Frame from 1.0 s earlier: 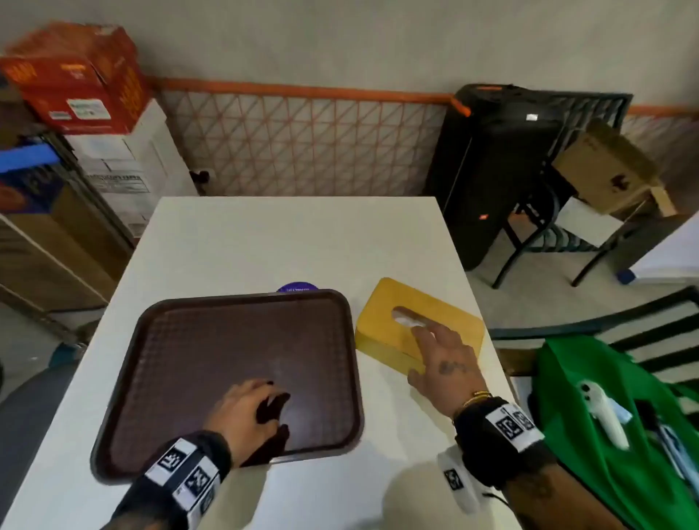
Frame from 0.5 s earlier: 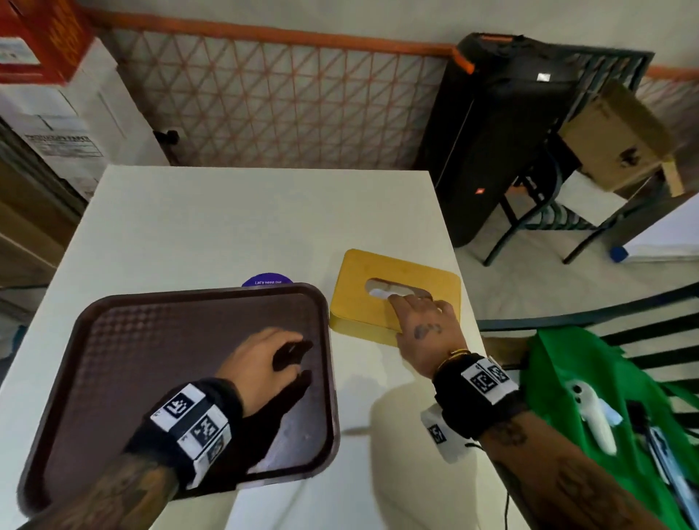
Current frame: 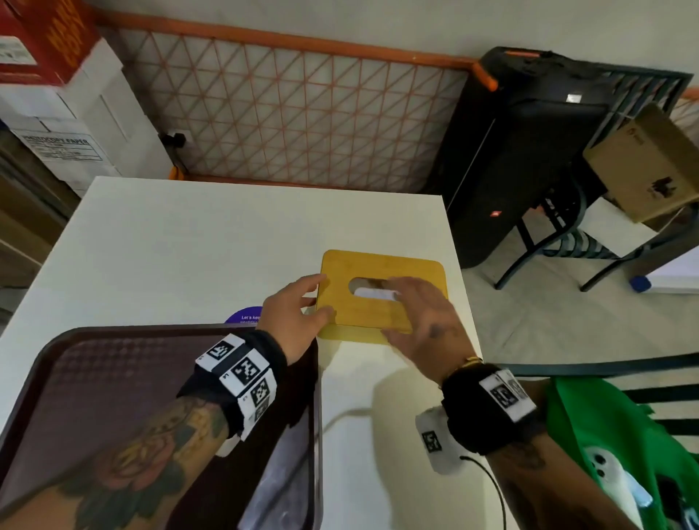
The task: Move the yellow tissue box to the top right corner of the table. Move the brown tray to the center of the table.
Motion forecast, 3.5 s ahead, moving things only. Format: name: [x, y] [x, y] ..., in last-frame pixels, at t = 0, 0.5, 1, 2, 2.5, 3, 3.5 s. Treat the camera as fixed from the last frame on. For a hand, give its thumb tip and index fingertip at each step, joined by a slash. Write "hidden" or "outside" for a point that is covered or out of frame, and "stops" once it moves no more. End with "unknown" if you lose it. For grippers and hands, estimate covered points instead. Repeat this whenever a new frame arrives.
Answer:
yellow tissue box: [381, 295] [389, 263] [385, 216] [375, 221] stops
brown plastic tray: [147, 410] [147, 410] [147, 410] [190, 434] [183, 396] [200, 300] [204, 295]
left hand: [332, 306]/[327, 275] [340, 274]/[335, 257] [347, 224]/[335, 210] outside outside [20, 339]/[35, 333] [41, 352]/[37, 338]
right hand: [387, 331]/[391, 285] [415, 297]/[436, 265] [412, 233]/[429, 208] [309, 454]/[311, 432] [299, 440]/[294, 428] [307, 322]/[307, 315] [304, 333]/[312, 324]

